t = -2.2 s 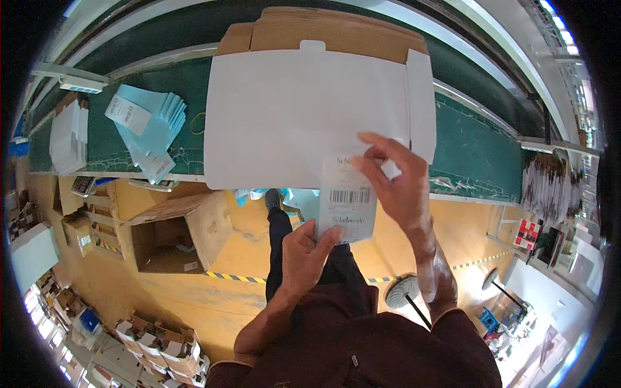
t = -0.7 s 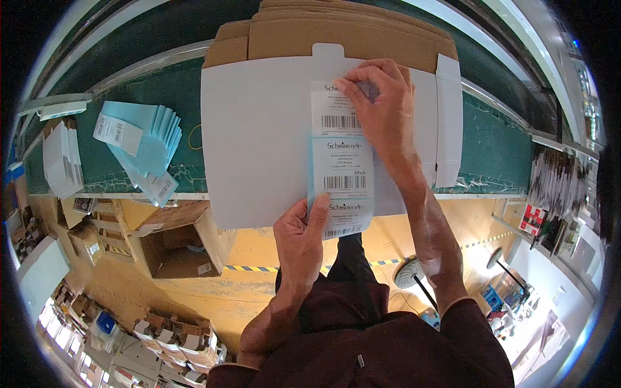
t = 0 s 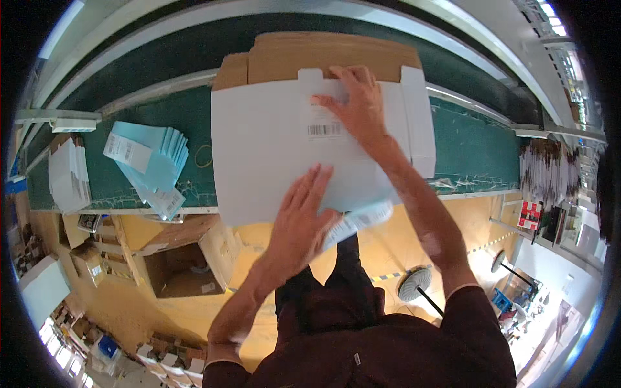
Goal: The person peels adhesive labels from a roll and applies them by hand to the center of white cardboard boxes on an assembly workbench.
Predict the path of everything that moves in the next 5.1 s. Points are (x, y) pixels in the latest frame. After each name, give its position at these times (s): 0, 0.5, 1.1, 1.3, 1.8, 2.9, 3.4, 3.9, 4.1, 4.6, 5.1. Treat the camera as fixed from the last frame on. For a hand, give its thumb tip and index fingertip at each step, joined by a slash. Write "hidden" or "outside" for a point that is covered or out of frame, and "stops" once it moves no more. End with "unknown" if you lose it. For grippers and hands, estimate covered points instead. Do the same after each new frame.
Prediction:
strip of barcode labels on blue backing: (357, 221) (319, 186) (254, 164) (241, 163) (251, 163) (358, 244) (322, 238) (332, 196) (329, 182) (324, 176) (341, 238)
flat white cardboard box: (320, 131) (320, 131) (324, 118) (317, 115) (329, 117) (454, 151) stops
left hand: (336, 222)/(330, 215) (311, 174)/(302, 166) (239, 157)/(232, 148) (230, 151)/(219, 139) (239, 153)/(228, 135) (337, 255)/(334, 245) (309, 232)/(307, 230) (322, 240)/(322, 235) (317, 220)/(320, 218) (312, 213)/(318, 215) (310, 271)/(310, 270)
right hand: (317, 105)/(335, 69) (343, 125)/(373, 77) (387, 129)/(406, 115) (378, 128)/(398, 116) (409, 133)/(422, 120) (375, 247)/(368, 221) (331, 220)/(332, 211) (331, 149)/(337, 142) (327, 120)/(333, 111) (320, 112)/(328, 104) (318, 126)/(326, 97)

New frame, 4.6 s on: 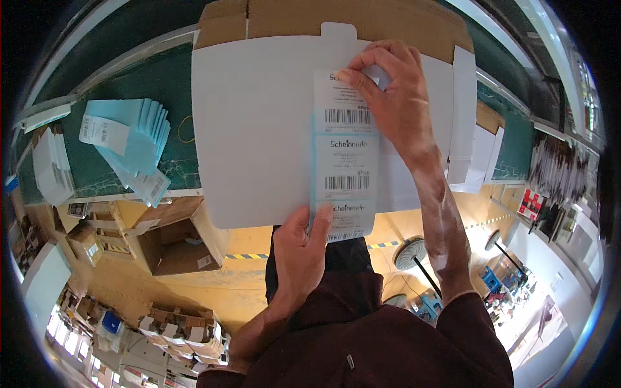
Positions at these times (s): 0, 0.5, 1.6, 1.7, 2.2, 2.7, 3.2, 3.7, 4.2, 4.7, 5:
strip of barcode labels on blue backing: (344, 165) (352, 227) (386, 197) (384, 198) (372, 170) (357, 204) (360, 204) (356, 204) (213, 154) (367, 255) (407, 233)
flat white cardboard box: (328, 112) (328, 112) (328, 112) (328, 112) (328, 112) (328, 112) (328, 112) (328, 112) (356, 93) (442, 160) (472, 180)
left hand: (326, 210)/(331, 207) (317, 266)/(317, 264) (325, 215)/(313, 217) (323, 216)/(313, 216) (332, 173)/(316, 164) (300, 220)/(292, 215) (305, 221)/(295, 217) (300, 222)/(291, 213) (196, 188)/(170, 155) (333, 292)/(338, 275) (394, 261)/(395, 250)
right hand: (344, 78)/(355, 70) (341, 98)/(355, 60) (366, 81)/(379, 31) (363, 81)/(375, 32) (353, 106)/(364, 28) (395, 83)/(419, 26) (396, 85)/(420, 28) (449, 117)/(478, 107) (441, 120)/(469, 116) (498, 196)/(502, 187) (506, 211)/(503, 203)

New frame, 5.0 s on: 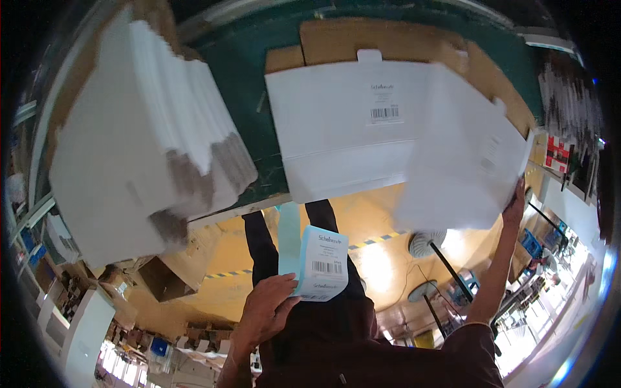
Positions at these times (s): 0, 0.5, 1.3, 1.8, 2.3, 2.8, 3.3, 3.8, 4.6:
strip of barcode labels on blue backing: (318, 262) (319, 256) (315, 256) (296, 245) (292, 257) (276, 279) (185, 321) (150, 294) (116, 224)
flat white cardboard box: (464, 145) (526, 202) (412, 147) (368, 106) (368, 101) (374, 117) stops
left hand: (296, 301)/(294, 288) (302, 286)/(303, 273) (299, 286)/(298, 272) (284, 277)/(280, 266) (282, 294)/(276, 284) (272, 322)/(273, 312) (176, 319)/(174, 308) (157, 290)/(159, 283) (130, 269)/(146, 259)
right hand: (520, 182)/(515, 169) (515, 189)/(509, 171) (510, 155)/(504, 143) (453, 118)/(456, 112) (443, 108)/(454, 103) (342, 243)/(302, 217) (195, 330)/(181, 307) (143, 300)/(132, 295) (92, 149)/(92, 139)

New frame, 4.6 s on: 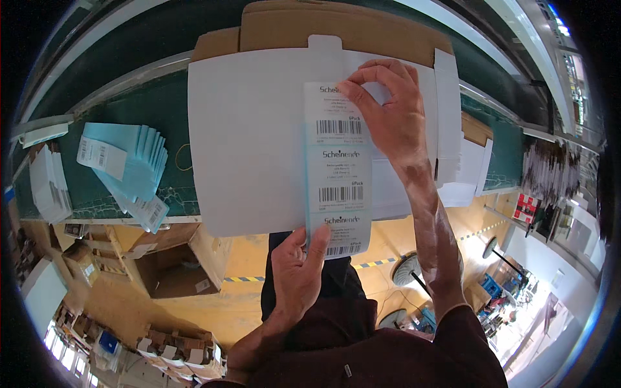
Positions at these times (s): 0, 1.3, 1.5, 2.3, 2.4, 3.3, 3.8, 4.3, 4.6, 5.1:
strip of barcode labels on blue backing: (338, 177) (375, 245) (378, 209) (352, 171) (370, 184) (405, 237) (399, 257) (345, 270) (345, 228) (338, 173)
flat white cardboard box: (320, 126) (320, 126) (320, 126) (326, 107) (333, 105) (425, 148) (466, 164) stops
left hand: (325, 232)/(332, 224) (329, 286)/(336, 278) (334, 221)/(337, 212) (339, 179)/(328, 165) (337, 192)/(326, 179) (391, 277)/(391, 267) (370, 277)/(369, 265) (336, 259)/(330, 252) (339, 263)/(335, 249) (329, 241)/(330, 233)
right hand: (346, 92)/(353, 85) (322, 88)/(352, 52) (331, 72)/(359, 46) (405, 111)/(435, 101) (406, 110)/(436, 101) (470, 168)/(474, 164) (422, 258)/(418, 230) (362, 267)/(364, 258) (362, 191)/(361, 180) (339, 86)/(346, 80)

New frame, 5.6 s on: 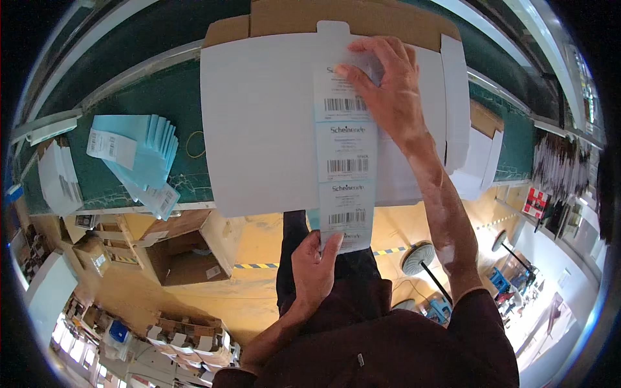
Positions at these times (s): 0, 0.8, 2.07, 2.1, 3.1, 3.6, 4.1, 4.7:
strip of barcode labels on blue backing: (346, 163) (374, 189) (250, 142) (250, 141) (227, 125) (416, 175) (427, 161) (410, 256)
flat white cardboard box: (328, 109) (328, 109) (341, 99) (336, 98) (348, 82) (433, 127) (450, 139) (478, 154)
left hand: (335, 236)/(336, 233) (332, 198)/(322, 193) (245, 162)/(248, 132) (242, 163)/(243, 135) (236, 154)/(215, 114) (411, 194)/(408, 180) (421, 182)/(419, 171) (386, 295)/(358, 242)
right hand: (338, 76)/(351, 56) (341, 95)/(364, 43) (432, 100)/(456, 93) (430, 104)/(452, 99) (433, 110)/(439, 99) (475, 149)/(480, 149) (482, 150)/(483, 144) (427, 281)/(461, 238)

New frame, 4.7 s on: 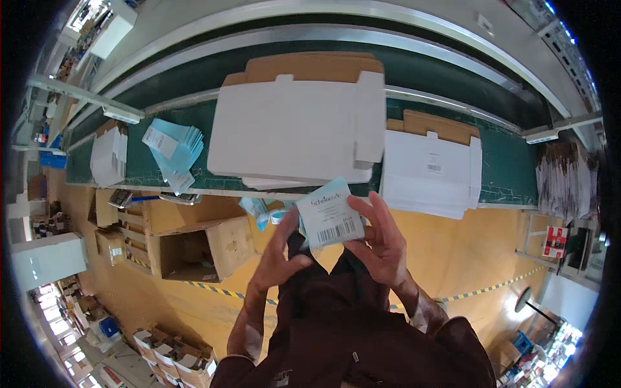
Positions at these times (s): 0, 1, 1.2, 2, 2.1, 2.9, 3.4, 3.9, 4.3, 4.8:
strip of barcode labels on blue backing: (330, 216) (268, 218) (267, 217) (292, 163) (290, 160) (305, 227) (302, 155) (264, 139) (234, 143) (275, 215)
flat white cardboard box: (297, 121) (297, 121) (297, 121) (297, 121) (297, 121) (297, 121) (297, 121) (299, 123) (297, 117) (428, 172)
left hand: (311, 258)/(296, 211) (265, 219)/(269, 218) (266, 213)/(270, 212) (276, 204)/(285, 206) (276, 198)/(286, 201) (274, 253)/(277, 249) (287, 160)/(290, 159) (251, 146)/(258, 134) (227, 157)/(225, 133) (277, 247)/(275, 238)
right hand: (349, 245)/(370, 193) (267, 218)/(269, 206) (274, 208)/(270, 197) (303, 110)/(309, 106) (301, 104)/(307, 101) (289, 127)/(301, 95) (307, 122)/(324, 81) (369, 132)/(399, 115) (362, 124)/(387, 117) (486, 190)/(489, 190)

